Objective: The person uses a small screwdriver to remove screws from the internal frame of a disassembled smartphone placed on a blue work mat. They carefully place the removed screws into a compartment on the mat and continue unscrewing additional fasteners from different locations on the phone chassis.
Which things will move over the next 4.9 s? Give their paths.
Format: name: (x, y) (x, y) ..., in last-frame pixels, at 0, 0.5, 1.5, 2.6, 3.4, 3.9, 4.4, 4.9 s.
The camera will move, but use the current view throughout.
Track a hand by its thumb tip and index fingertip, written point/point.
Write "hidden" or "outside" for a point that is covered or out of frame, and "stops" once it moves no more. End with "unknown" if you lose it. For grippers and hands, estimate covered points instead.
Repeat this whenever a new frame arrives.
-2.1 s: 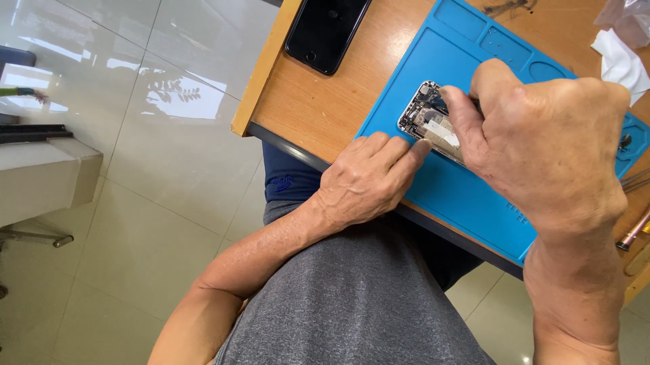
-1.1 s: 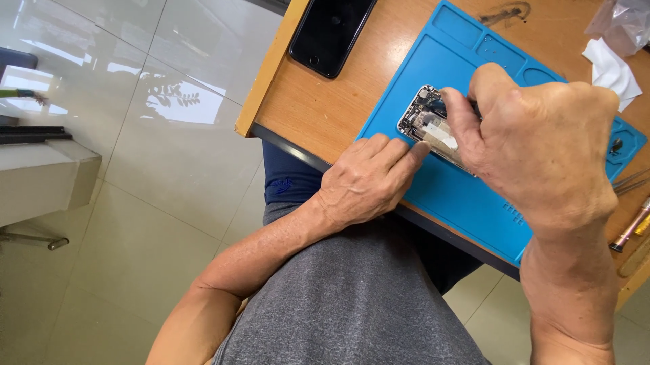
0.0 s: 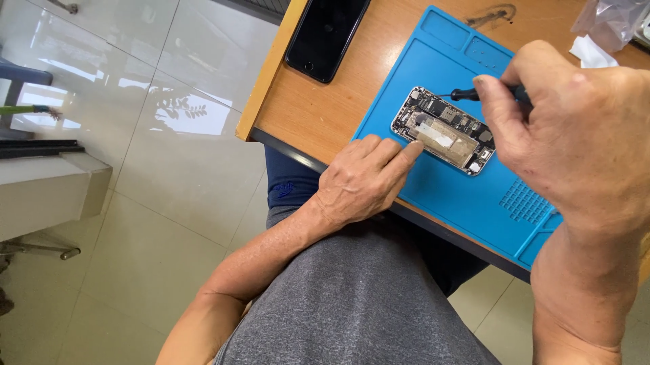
black precision screwdriver: (490, 94) (605, 75) (603, 109) (588, 119) (622, 90) (600, 78) (574, 74) (571, 73)
left hand: (407, 161)/(420, 143) (486, 56)/(490, 43) (454, 71)/(446, 58) (445, 84)/(450, 75) (454, 71)/(453, 72) (465, 71)/(482, 55) (461, 73)/(476, 54) (459, 71)/(470, 49)
right hand: (485, 73)/(526, 98) (630, 50)/(620, 93) (619, 95)/(617, 91) (590, 103)/(588, 107) outside/(635, 80) (620, 58)/(609, 69) (589, 62)/(585, 67) (583, 62)/(580, 67)

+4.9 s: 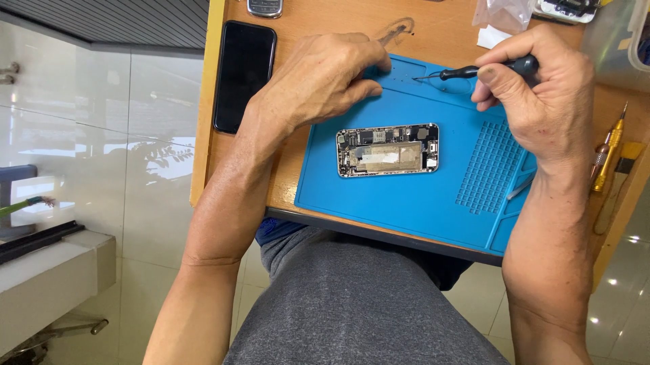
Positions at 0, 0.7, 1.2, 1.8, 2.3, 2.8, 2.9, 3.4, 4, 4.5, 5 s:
black precision screwdriver: (475, 71) (494, 74) (490, 77) (514, 73) (508, 78) (504, 79) (503, 79) (500, 69) (501, 68) (502, 73) (500, 75)
left hand: (378, 90)/(380, 68) (406, 72)/(403, 87) (413, 79)/(403, 92) (415, 74)/(409, 88) (413, 70)/(409, 84) (414, 72)/(410, 85) (415, 72)/(410, 85) (414, 68)/(410, 82) (413, 67)/(411, 81) (414, 69)/(410, 86) (415, 71)/(410, 89)
right hand: (481, 60)/(482, 62) (505, 67)/(507, 61) (500, 67)/(501, 67) (539, 76)/(537, 64) (530, 76)/(528, 65) (523, 76)/(523, 67) (523, 76)/(523, 70) (520, 58)/(521, 59) (519, 59)/(520, 60) (522, 64)/(521, 62) (516, 70)/(516, 65)

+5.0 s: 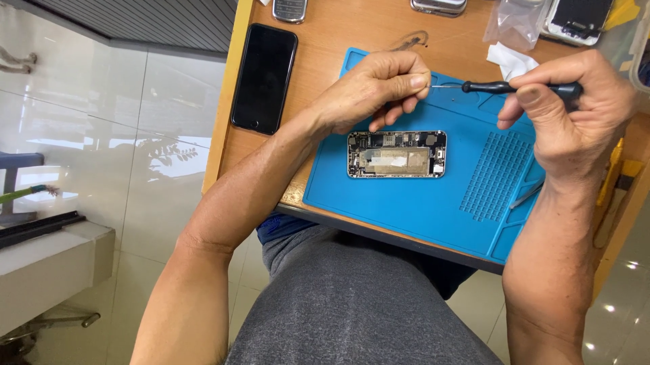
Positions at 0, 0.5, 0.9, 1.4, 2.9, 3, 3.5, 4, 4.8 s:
black precision screwdriver: (506, 87) (505, 86) (506, 88) (482, 140) (457, 145) (461, 147) (460, 141) (464, 142) (465, 143)
left hand: (426, 79)/(420, 95) (426, 80)/(420, 96) (424, 74)/(423, 94) (414, 96)/(409, 102) (400, 68)/(401, 73) (397, 49)/(388, 63) (396, 61)/(388, 72) (395, 63)/(388, 73) (396, 63)/(385, 76)
right hand: (521, 83)/(521, 79) (523, 82)/(524, 75) (524, 82)/(523, 79) (478, 134)/(483, 140) (441, 144)/(455, 140) (452, 147)/(448, 147) (453, 148)/(452, 136) (440, 143)/(466, 142) (452, 143)/(460, 142)

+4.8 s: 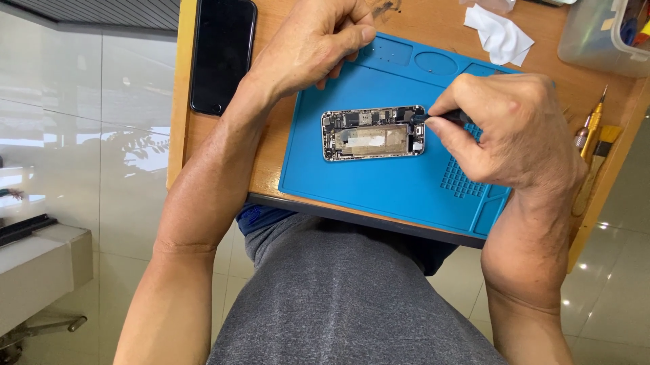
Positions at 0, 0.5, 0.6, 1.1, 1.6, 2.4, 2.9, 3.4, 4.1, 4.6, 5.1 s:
black precision screwdriver: (447, 118) (445, 116) (446, 119) (454, 117) (456, 81) (449, 70) (448, 68) (446, 69) (444, 68) (450, 67) (449, 66)
left hand: (370, 32)/(359, 47) (370, 32)/(361, 48) (371, 31)/(359, 47) (370, 32)/(365, 43) (368, 24)/(362, 36) (391, 60)/(393, 50) (378, 28)/(381, 26) (345, 31)/(365, 44) (341, 29)/(364, 31) (343, 29)/(358, 34) (342, 24)/(359, 27)
right hand: (433, 118)/(441, 116) (421, 125)/(440, 107) (428, 120)/(439, 116) (433, 114)/(445, 120) (452, 82)/(464, 71) (440, 73)/(451, 62) (442, 73)/(452, 61) (441, 73)/(451, 63) (439, 72)/(448, 64) (445, 68)/(451, 60) (446, 66)/(456, 55)

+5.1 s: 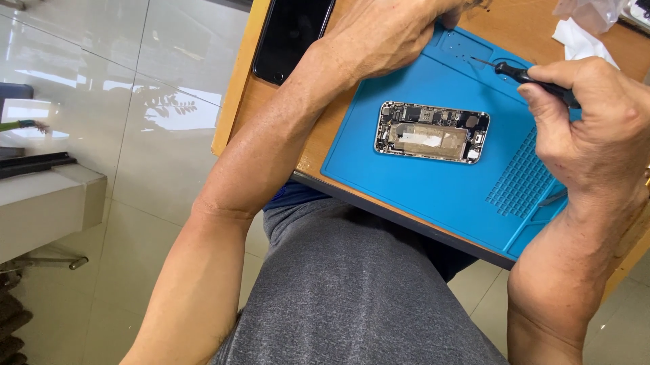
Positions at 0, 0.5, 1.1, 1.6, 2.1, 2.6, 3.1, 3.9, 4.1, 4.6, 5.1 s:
black precision screwdriver: (528, 78) (530, 77) (528, 78) (530, 79) (530, 78) (538, 77) (524, 70) (505, 73) (505, 73) (502, 74) (514, 67)
left hand: (426, 13)/(444, 20) (425, 15)/(445, 22) (423, 15)/(445, 21) (424, 13)/(444, 22) (423, 16)/(440, 22) (427, 10)/(445, 17) (432, 12)/(445, 19) (430, 14)/(446, 19) (425, 8)/(439, 17) (433, 7)/(444, 15) (442, 20)/(437, 23)
right hand: (524, 78)/(538, 68) (527, 81)/(540, 67) (524, 81)/(537, 67) (525, 81)/(538, 66) (526, 81)/(537, 67) (534, 79)/(540, 71) (521, 75)/(527, 67) (503, 79)/(511, 70) (501, 79)/(511, 71) (498, 79)/(506, 70) (512, 75)/(521, 65)

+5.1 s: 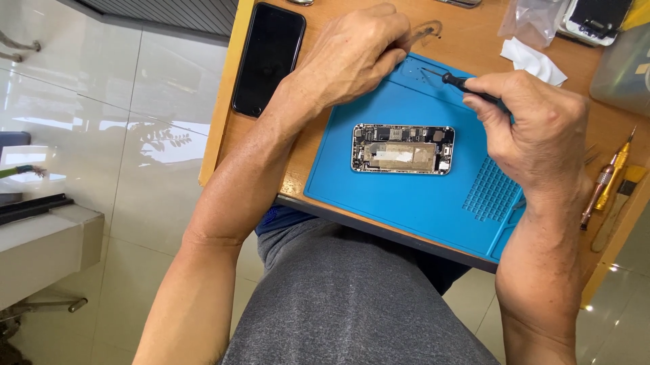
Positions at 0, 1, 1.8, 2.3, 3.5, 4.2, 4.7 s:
black precision screwdriver: (467, 85) (480, 88) (475, 94) (473, 94) (506, 91) (511, 85) (501, 89)
left hand: (398, 49)/(395, 52) (398, 75)/(410, 82) (400, 53)/(405, 56) (400, 54)/(405, 57) (431, 65)/(426, 84) (428, 64)/(428, 76) (431, 58)/(428, 73)
right hand: (466, 92)/(472, 83) (478, 92)/(485, 84) (474, 98)/(480, 88) (470, 98)/(477, 89) (503, 84)/(515, 83) (511, 83)/(525, 80) (501, 91)/(513, 84)

